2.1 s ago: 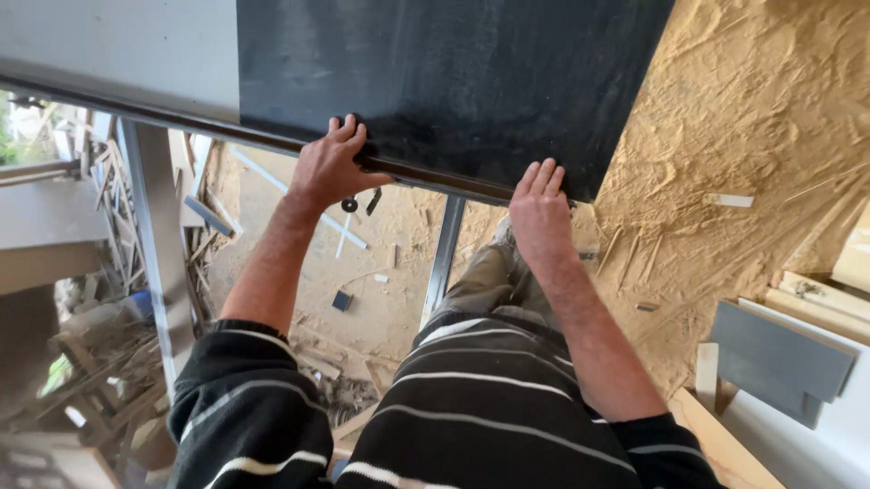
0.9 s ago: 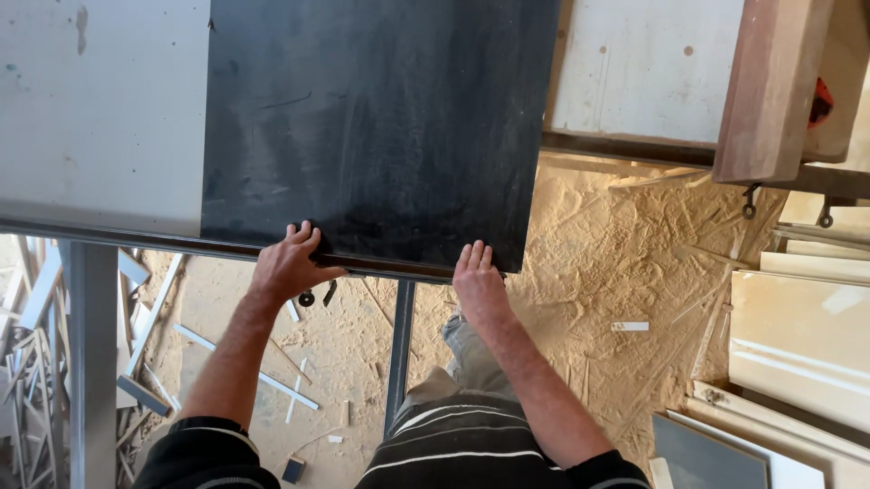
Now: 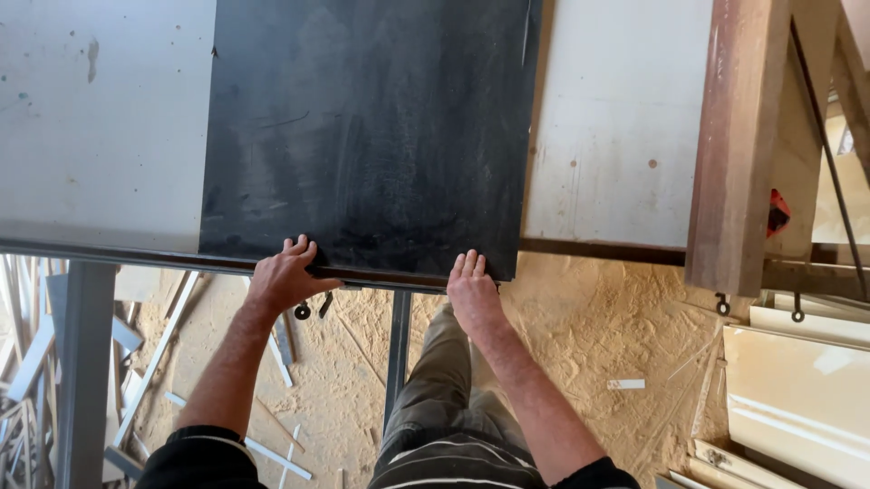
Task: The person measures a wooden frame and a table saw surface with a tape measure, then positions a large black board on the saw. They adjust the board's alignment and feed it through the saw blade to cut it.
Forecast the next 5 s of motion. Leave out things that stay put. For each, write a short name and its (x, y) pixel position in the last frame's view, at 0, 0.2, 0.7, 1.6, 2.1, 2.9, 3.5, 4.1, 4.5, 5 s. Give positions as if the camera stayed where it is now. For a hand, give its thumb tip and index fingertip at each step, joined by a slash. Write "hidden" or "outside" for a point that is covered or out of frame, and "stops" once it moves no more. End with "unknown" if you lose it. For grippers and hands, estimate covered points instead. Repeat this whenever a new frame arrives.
large black board: (370, 136) (370, 125) (371, 114) (371, 84) (367, 67) (367, 8) (365, 28) (365, 50) (361, 137) (349, 252)
grey sliding saw table with metal fence: (106, 129) (111, 112) (134, 110) (154, 82) (165, 67) (140, 14) (104, 23) (72, 35) (68, 106) (60, 205)
left hand: (339, 293)/(312, 245) (341, 263)/(313, 218) (345, 206)/(318, 164) (348, 141)/(323, 101) (351, 111)/(323, 72) (353, 94)/(318, 61) (345, 157)/(318, 129) (340, 251)/(311, 208) (332, 314)/(306, 269) (322, 400)/(297, 353)
right hand: (467, 289)/(463, 255) (466, 257)/(467, 227) (469, 209)/(469, 170) (478, 145)/(473, 108) (476, 123)/(473, 84) (466, 83)/(471, 77) (462, 152)/(470, 123) (457, 249)/(461, 215) (448, 311)/(453, 273) (439, 387)/(443, 356)

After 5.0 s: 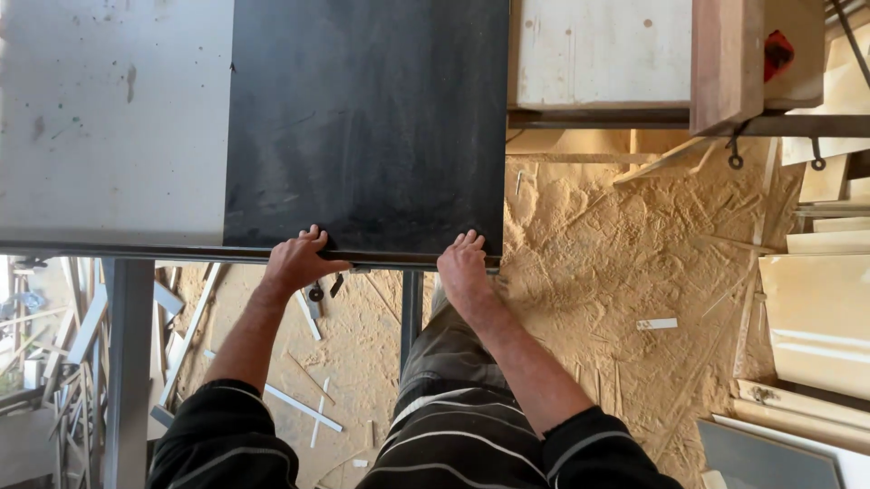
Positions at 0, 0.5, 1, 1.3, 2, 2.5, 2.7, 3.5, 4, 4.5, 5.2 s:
large black board: (367, 125) (363, 205) (358, 341) (355, 339) (314, 214) stops
grey sliding saw table with metal fence: (116, 115) (113, 198) (120, 318) (108, 348) (164, 360) stops
long thin black offcut strip: hidden hidden hidden hidden hidden hidden hidden outside outside (603, 73) (650, 271)
left hand: (349, 272)/(323, 234) (345, 370)/(319, 327) (343, 468)/(314, 428) outside (409, 483)/outside (487, 295)/(471, 335) (503, 265)/(485, 305) (596, 75)/(583, 104) (660, 50)/(637, 74) (636, 219)/(647, 227) outside
right hand: (459, 265)/(461, 233) (462, 365)/(457, 334) outside/(447, 468) outside (622, 391)/(595, 386) (638, 114)/(620, 148) outside outside outside (644, 285)/(643, 293) (700, 224)/(665, 253)

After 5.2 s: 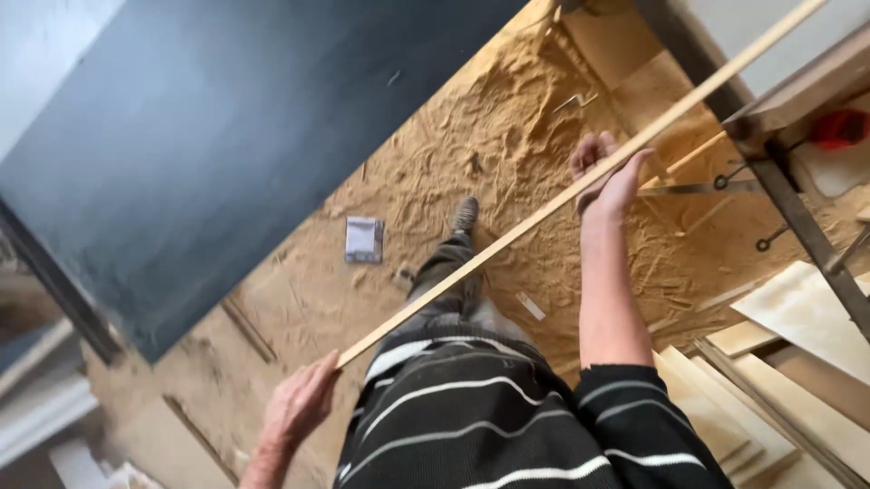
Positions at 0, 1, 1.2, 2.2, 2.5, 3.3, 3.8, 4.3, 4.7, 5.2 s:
large black board: (238, 122) (238, 122) (238, 122) (238, 122) (238, 122) (170, 127) (177, 167) (158, 177) (174, 172) (175, 175)
grey sliding saw table with metal fence: (41, 48) (41, 48) (41, 48) (41, 48) (41, 48) (38, 40) outside outside outside outside
long thin black offcut strip: (578, 186) (496, 225) (429, 191) hidden hidden hidden hidden hidden hidden hidden
left hand: (337, 376)/(334, 353) (337, 381)/(321, 359) (322, 366)/(307, 345) (144, 276)/(129, 263) (156, 298)/(145, 290) (95, 324)/(104, 342) (106, 332)/(121, 343) (100, 322)/(126, 337) (10, 287)/(3, 276) (39, 166)/(6, 143)
right hand: (651, 145)/(605, 140) (586, 109)/(578, 105) (421, 73)/(418, 61) (210, 276)/(228, 260) (245, 264)/(264, 265) (220, 284)/(230, 298) (186, 321)/(187, 330) (189, 322)/(181, 321) (213, 319)/(224, 310) (213, 326)/(221, 327)

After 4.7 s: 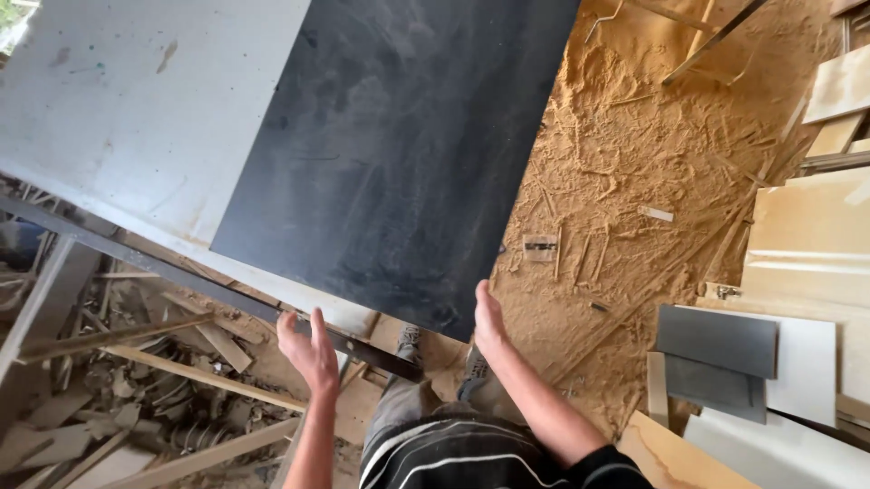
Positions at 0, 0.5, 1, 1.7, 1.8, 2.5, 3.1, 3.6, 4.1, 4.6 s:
large black board: (401, 149) (406, 152) (403, 139) (424, 200) (423, 219) (422, 329) (397, 395) (357, 453) (359, 449) outside
grey sliding saw table with metal fence: (136, 109) (184, 95) stops
left hand: (315, 310)/(291, 314) (271, 206)/(231, 201) (243, 194)/(228, 214) (247, 309)/(246, 329) (248, 339)/(247, 358) outside outside outside outside outside
right hand: (486, 281)/(474, 286) (496, 282)/(488, 296) (495, 288)/(486, 306) (516, 385)/(507, 407) (517, 412)/(510, 427) outside outside outside outside outside

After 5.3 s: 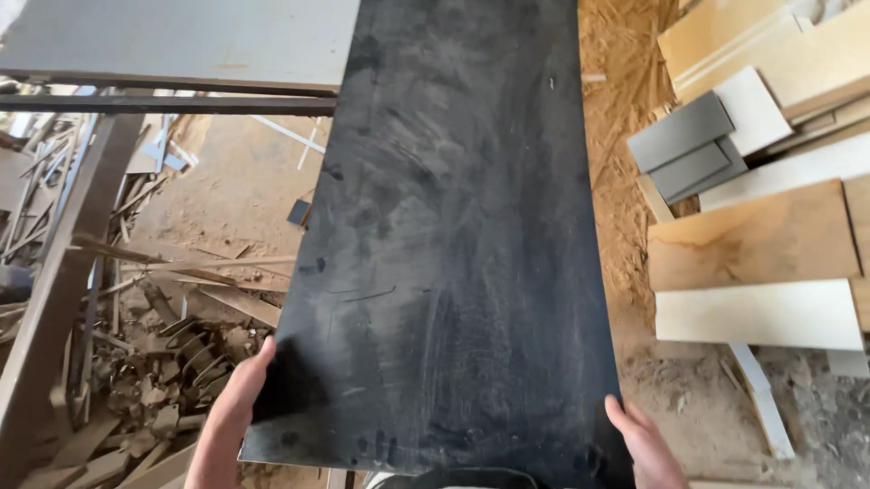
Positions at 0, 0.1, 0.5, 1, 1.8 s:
large black board: (451, 217) (453, 211) (457, 198) (476, 205) (490, 194)
left hand: (270, 342)/(289, 357) (278, 320)/(292, 334) (282, 295)/(296, 311) (277, 292)/(287, 312) (292, 279)/(296, 295)
right hand: (618, 390)/(610, 389) (621, 370)/(603, 382) (605, 316)/(600, 325) (665, 313)/(664, 320) (684, 297)/(683, 299)

